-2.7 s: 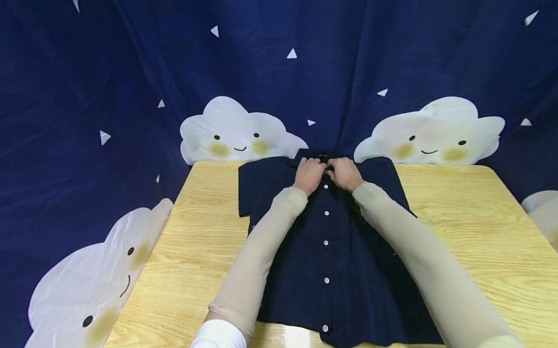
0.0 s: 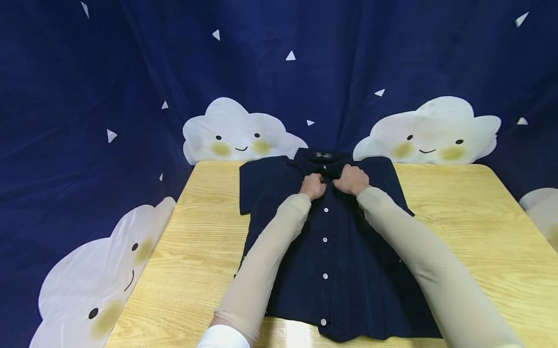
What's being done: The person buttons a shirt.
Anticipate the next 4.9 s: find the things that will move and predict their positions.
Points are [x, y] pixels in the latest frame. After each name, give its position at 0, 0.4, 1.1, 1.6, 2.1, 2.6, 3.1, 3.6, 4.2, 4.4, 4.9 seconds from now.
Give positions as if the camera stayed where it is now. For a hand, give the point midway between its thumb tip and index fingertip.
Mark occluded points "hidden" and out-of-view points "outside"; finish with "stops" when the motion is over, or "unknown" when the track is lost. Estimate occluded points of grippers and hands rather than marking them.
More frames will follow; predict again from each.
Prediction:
right hand: [343, 180] [339, 187] [330, 187] stops

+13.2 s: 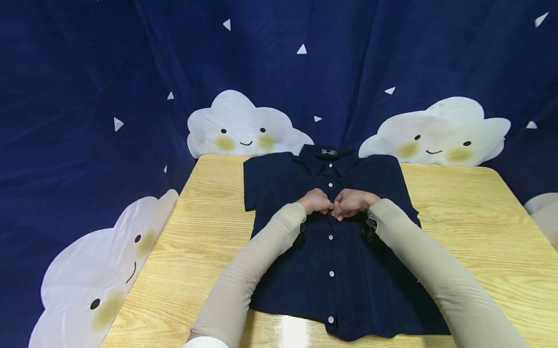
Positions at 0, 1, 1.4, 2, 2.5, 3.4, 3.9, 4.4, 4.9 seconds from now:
left hand: [334, 208] [330, 207] [331, 208] [329, 209] [329, 210] [329, 229] [328, 233] [328, 238] [330, 245]
right hand: [336, 215] [335, 213] [335, 213] [336, 212] [337, 213] [340, 225] [342, 229] [344, 235] [340, 241]

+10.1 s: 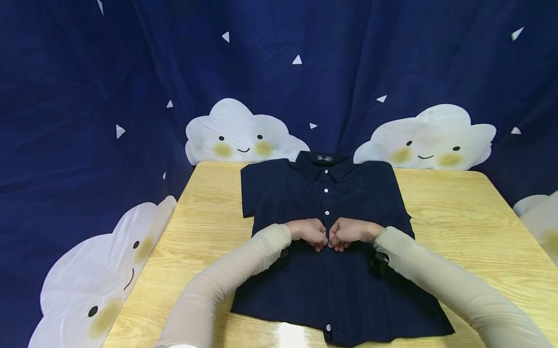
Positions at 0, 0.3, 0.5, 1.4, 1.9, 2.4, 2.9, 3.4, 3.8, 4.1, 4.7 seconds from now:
left hand: [326, 244] [327, 243] [326, 244] [324, 247] [323, 251] [322, 258] [323, 262] [326, 267] [328, 275] [328, 278] [328, 287]
right hand: [335, 247] [334, 247] [335, 247] [334, 248] [335, 249] [338, 263] [337, 275] [341, 274] [341, 280] [341, 283] [343, 288]

